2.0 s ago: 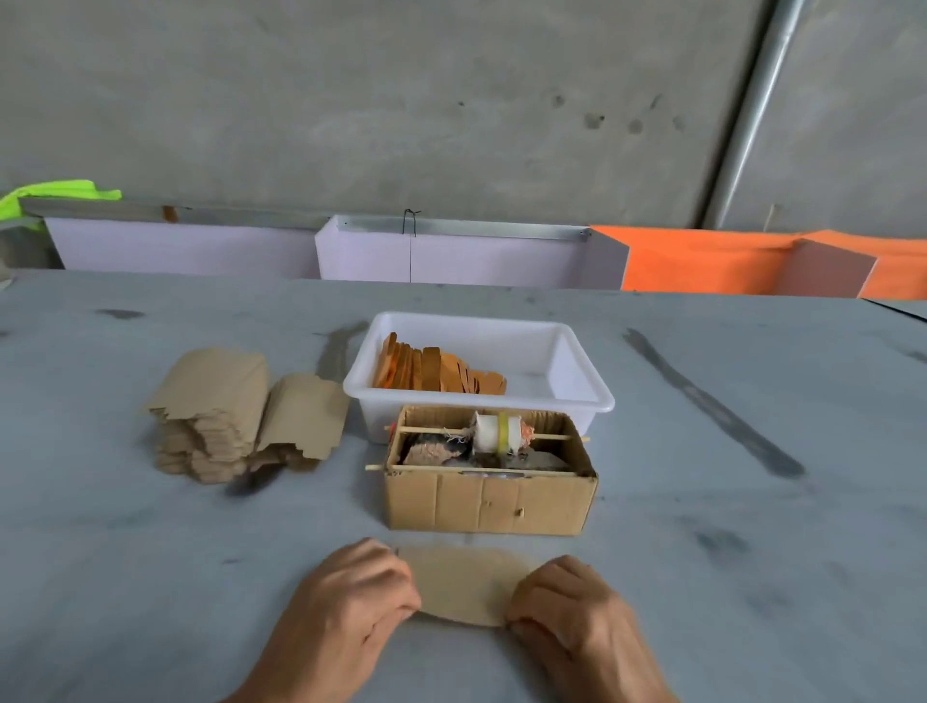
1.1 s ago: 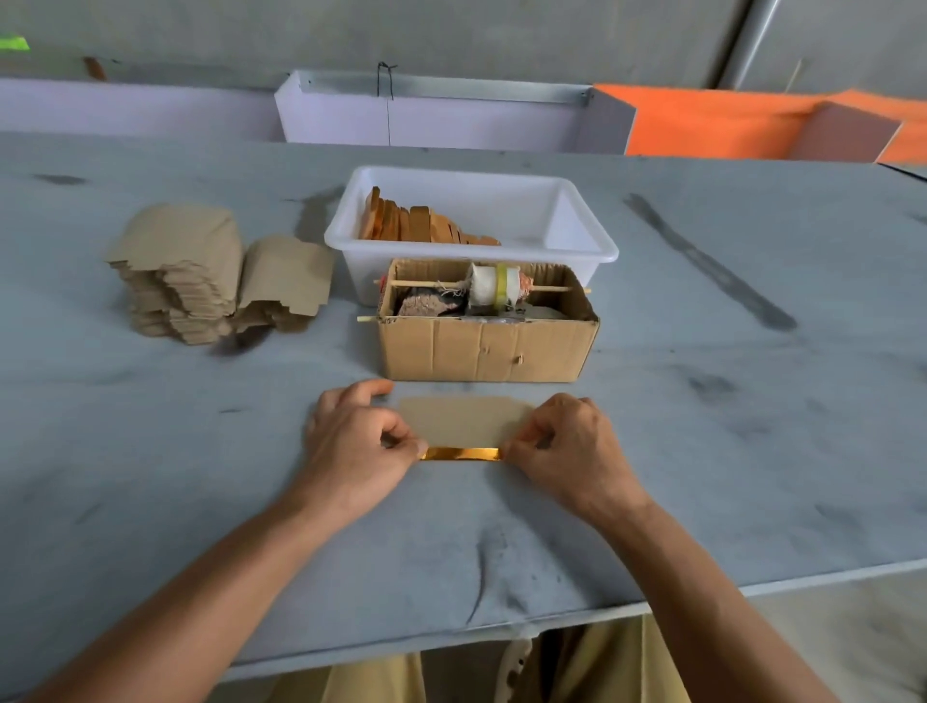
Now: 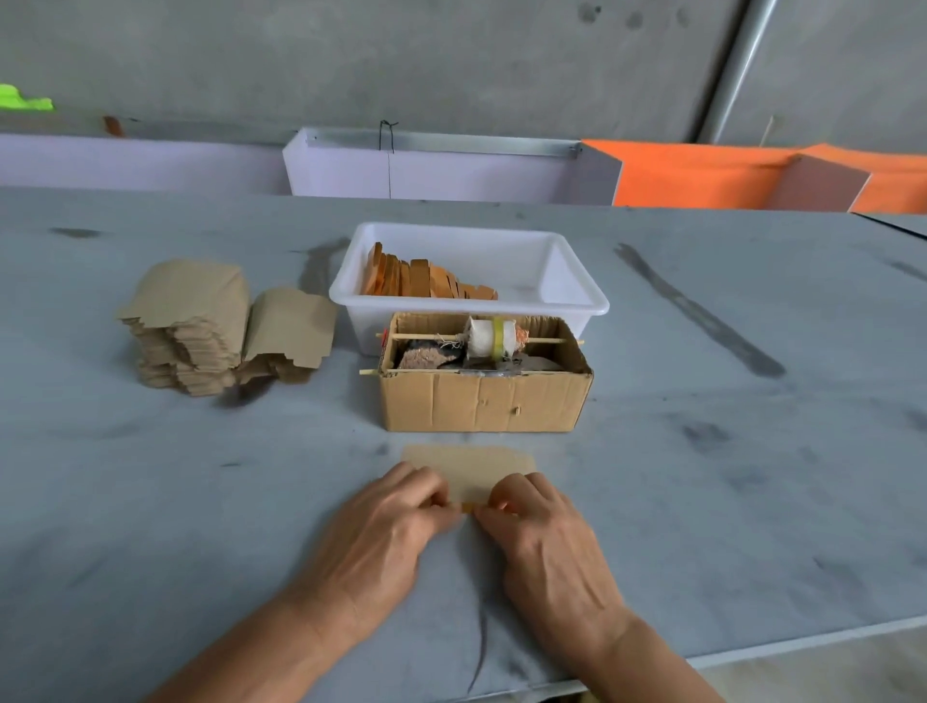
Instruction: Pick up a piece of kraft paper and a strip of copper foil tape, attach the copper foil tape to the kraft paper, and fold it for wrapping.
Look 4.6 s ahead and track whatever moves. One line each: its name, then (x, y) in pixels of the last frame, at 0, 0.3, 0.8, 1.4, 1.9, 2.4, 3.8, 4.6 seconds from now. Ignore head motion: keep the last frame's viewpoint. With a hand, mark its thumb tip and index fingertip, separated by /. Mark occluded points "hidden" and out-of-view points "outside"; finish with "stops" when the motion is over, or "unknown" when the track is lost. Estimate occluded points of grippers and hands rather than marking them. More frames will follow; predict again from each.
gold foil and kraft paper box blank: (468, 475) (460, 480) (461, 490) (456, 496) (460, 501) (468, 499) (471, 490) (504, 418)
left hand: (425, 530)/(455, 533) (368, 508)/(394, 508) (443, 471)/(426, 460) (434, 457)/(439, 453) (401, 501)/(404, 512) (450, 455)/(455, 444) (426, 465)/(438, 462) (425, 404)/(444, 368)
right hand: (519, 544)/(497, 551) (541, 538)/(515, 536) (511, 455)/(489, 445) (486, 445)/(467, 443) (515, 496)/(504, 504) (493, 466)/(464, 466) (540, 455)/(528, 427) (526, 440)/(533, 441)

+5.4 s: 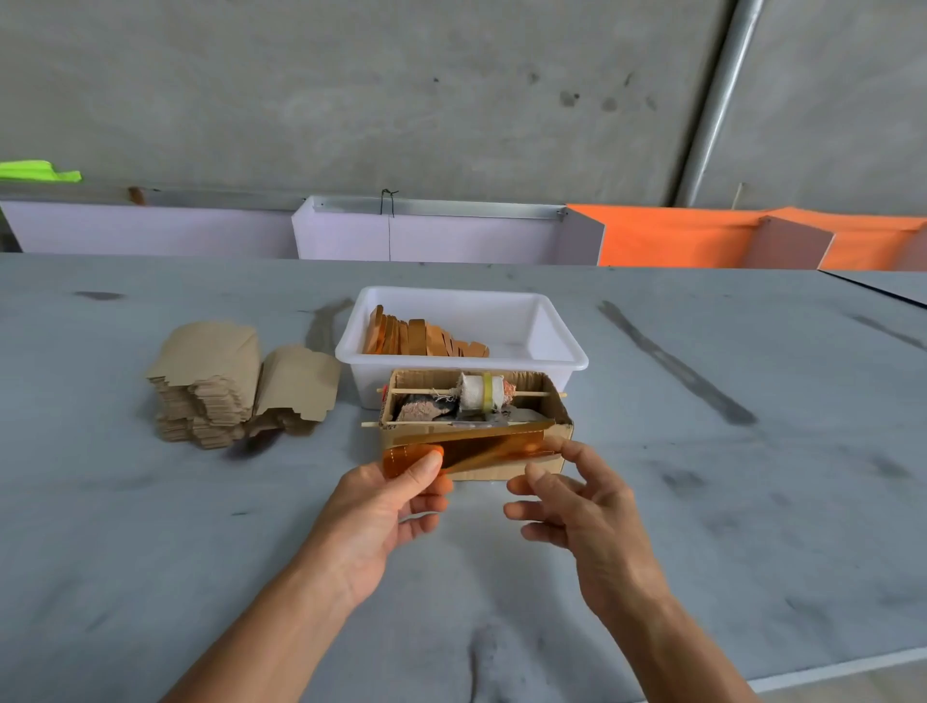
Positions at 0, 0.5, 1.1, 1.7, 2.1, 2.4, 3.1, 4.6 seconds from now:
gold foil and kraft paper box blank: (471, 451) (469, 448) (470, 446) (468, 455) (466, 464) (462, 469) (462, 461) (466, 474)
left hand: (440, 460)/(443, 464) (443, 449)/(438, 468) (435, 448)/(440, 462) (441, 465)/(433, 473) (440, 477)/(434, 470) (436, 479)/(411, 445) (439, 474)/(422, 460) (432, 459)/(440, 461)
right hand: (524, 468)/(527, 441) (530, 459)/(518, 474) (521, 462)/(514, 471) (506, 479)/(514, 481) (507, 491)/(529, 477) (483, 485)/(521, 467) (482, 476)/(482, 484) (475, 487)/(462, 470)

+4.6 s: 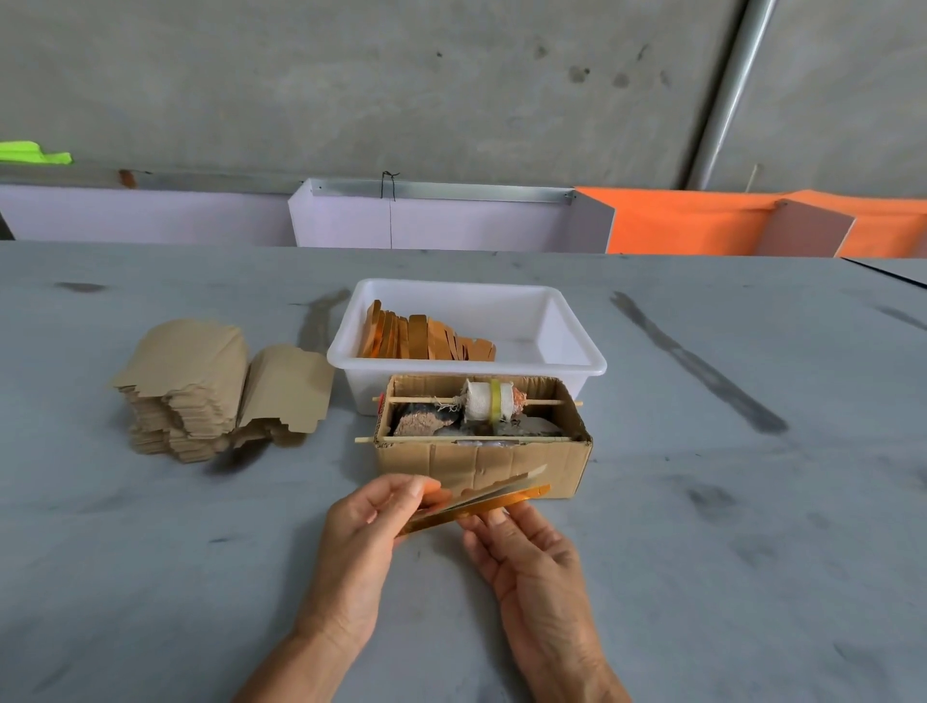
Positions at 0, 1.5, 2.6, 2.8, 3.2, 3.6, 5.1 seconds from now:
gold foil and kraft paper box blank: (472, 503) (458, 514) (461, 489) (453, 473) (427, 430) (383, 413) (394, 418)
left hand: (434, 488)/(443, 488) (443, 537)/(433, 526) (455, 526)/(442, 506) (446, 494)/(446, 491) (423, 440)/(421, 426) (382, 426)/(373, 411) (394, 434)/(388, 420)
right hand: (484, 519)/(468, 496) (459, 526)/(452, 533) (477, 510)/(472, 505) (470, 491)/(465, 487) (514, 416)/(501, 433) (515, 419)/(524, 424) (506, 417)/(511, 412)

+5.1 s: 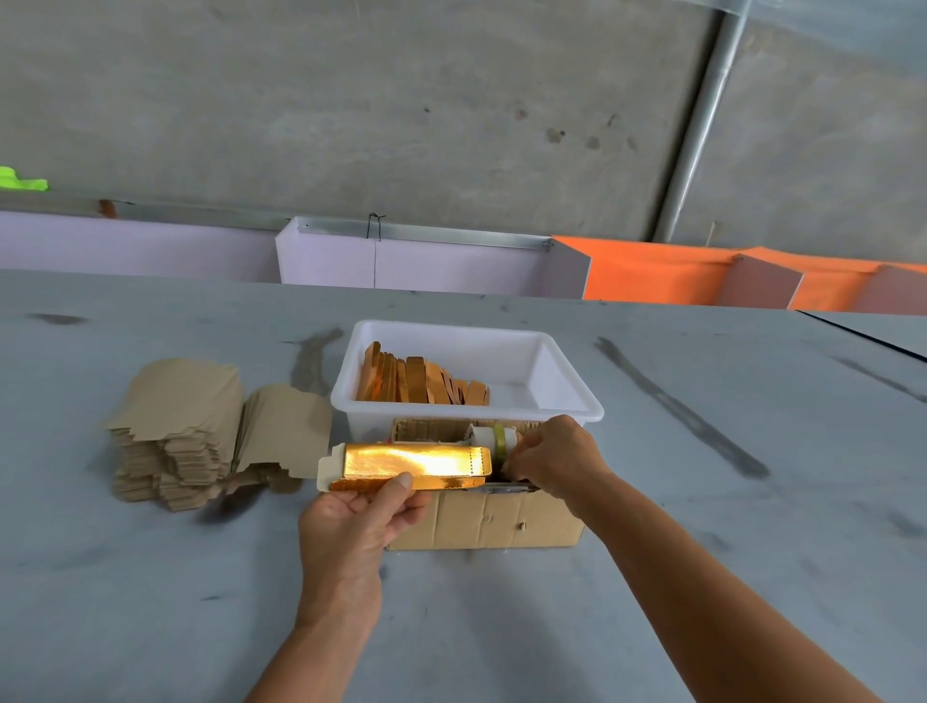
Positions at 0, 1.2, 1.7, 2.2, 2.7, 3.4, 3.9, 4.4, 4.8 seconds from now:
gold foil and kraft paper box blank: (407, 465) (401, 471) (403, 473) (403, 469) (401, 472) (434, 515) (436, 538) stops
small piece of clear tape: hidden (500, 462) (501, 490) (502, 489) (500, 507) (486, 535) (469, 563) stops
left hand: (408, 483)/(401, 467) (401, 482)/(393, 472) (406, 482)/(400, 466) (403, 479)/(395, 463) (403, 482)/(397, 467) (436, 522)/(435, 512) (444, 547)/(444, 531) (450, 549)/(455, 548) (447, 547)/(452, 547)
right hand: (510, 463)/(514, 458) (510, 469)/(515, 454) (499, 500)/(513, 497) (495, 499)/(508, 497) (495, 512)/(507, 512) (477, 550)/(504, 546) (460, 569)/(479, 567) (462, 570)/(474, 564) (461, 569)/(462, 555)

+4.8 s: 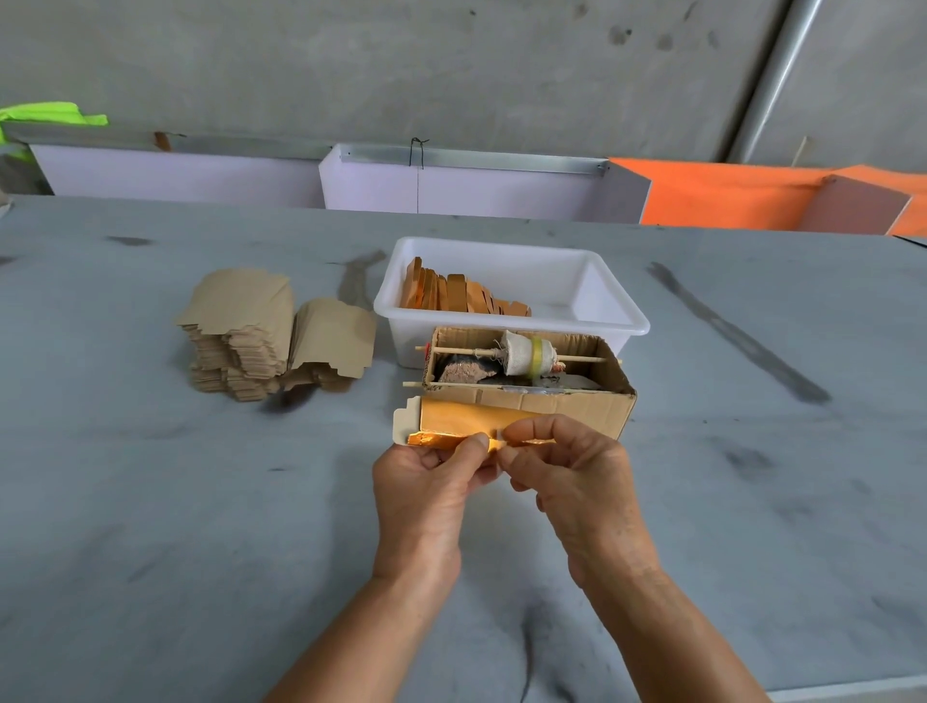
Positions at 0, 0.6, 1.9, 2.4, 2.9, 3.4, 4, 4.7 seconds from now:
gold foil and kraft paper box blank: (472, 425) (468, 428) (460, 446) (473, 424) (493, 432) (497, 449) (533, 463) (560, 446)
left hand: (483, 433)/(487, 431) (478, 434)/(483, 431) (483, 440)/(461, 435) (484, 417)/(460, 415) (497, 418)/(469, 421) (509, 437)/(482, 437) (523, 465)/(501, 460) (530, 462)/(533, 460)
right hand: (495, 452)/(496, 437) (488, 452)/(488, 426) (478, 463)/(493, 419) (484, 455)/(553, 403) (495, 459)/(532, 437) (496, 477)/(517, 461) (532, 481)/(545, 484) (565, 444)/(561, 449)

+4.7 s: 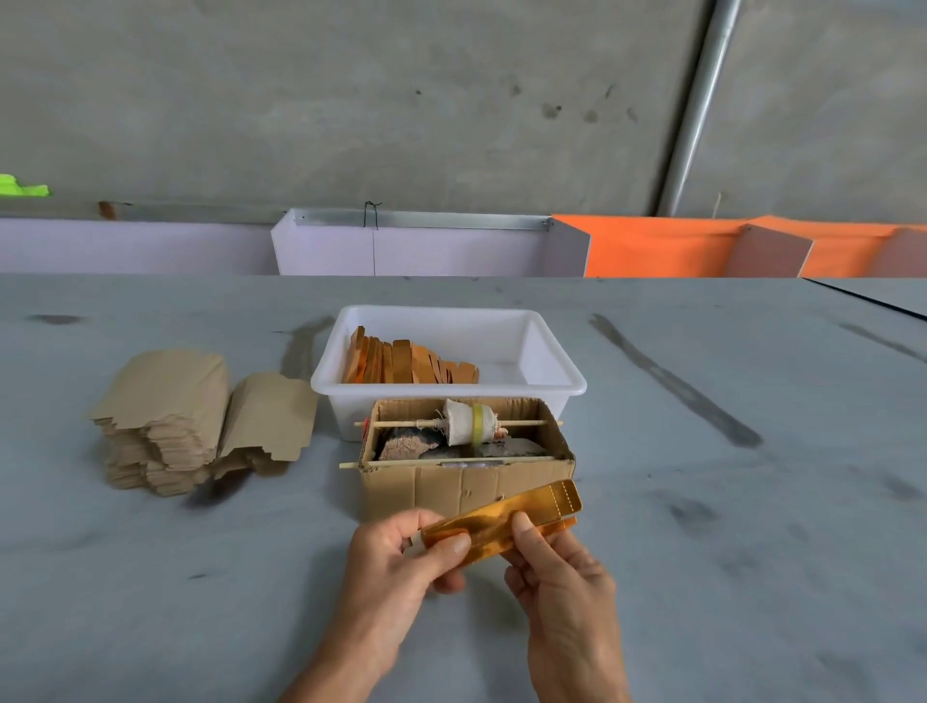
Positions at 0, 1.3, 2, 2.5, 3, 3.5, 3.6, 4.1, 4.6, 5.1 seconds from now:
gold foil and kraft paper box blank: (495, 523) (416, 309) (396, 332) (389, 345) (388, 352) (367, 337) (367, 337) (367, 337) (367, 337) hidden
gold foil and kraft paper box blank: hidden hidden hidden hidden hidden hidden hidden (273, 393) (268, 397) (277, 371)
left hand: (470, 540)/(471, 539) (407, 339)/(415, 352) (385, 344)/(390, 362) (321, 357)/(327, 334) (323, 410)/(284, 397) (179, 417)/(174, 402) (168, 423)/(169, 403) (176, 416)/(180, 394) (199, 441)/(190, 392) (232, 354)/(204, 328)
right hand: (504, 518)/(498, 524) (425, 334)/(424, 336) (409, 369)/(404, 368) (401, 360)/(397, 362) (401, 357)/(397, 364) (365, 344)/(361, 358) (345, 352)/(341, 362) (294, 451)/(279, 437) (271, 427)/(285, 432) (321, 356)/(332, 391)

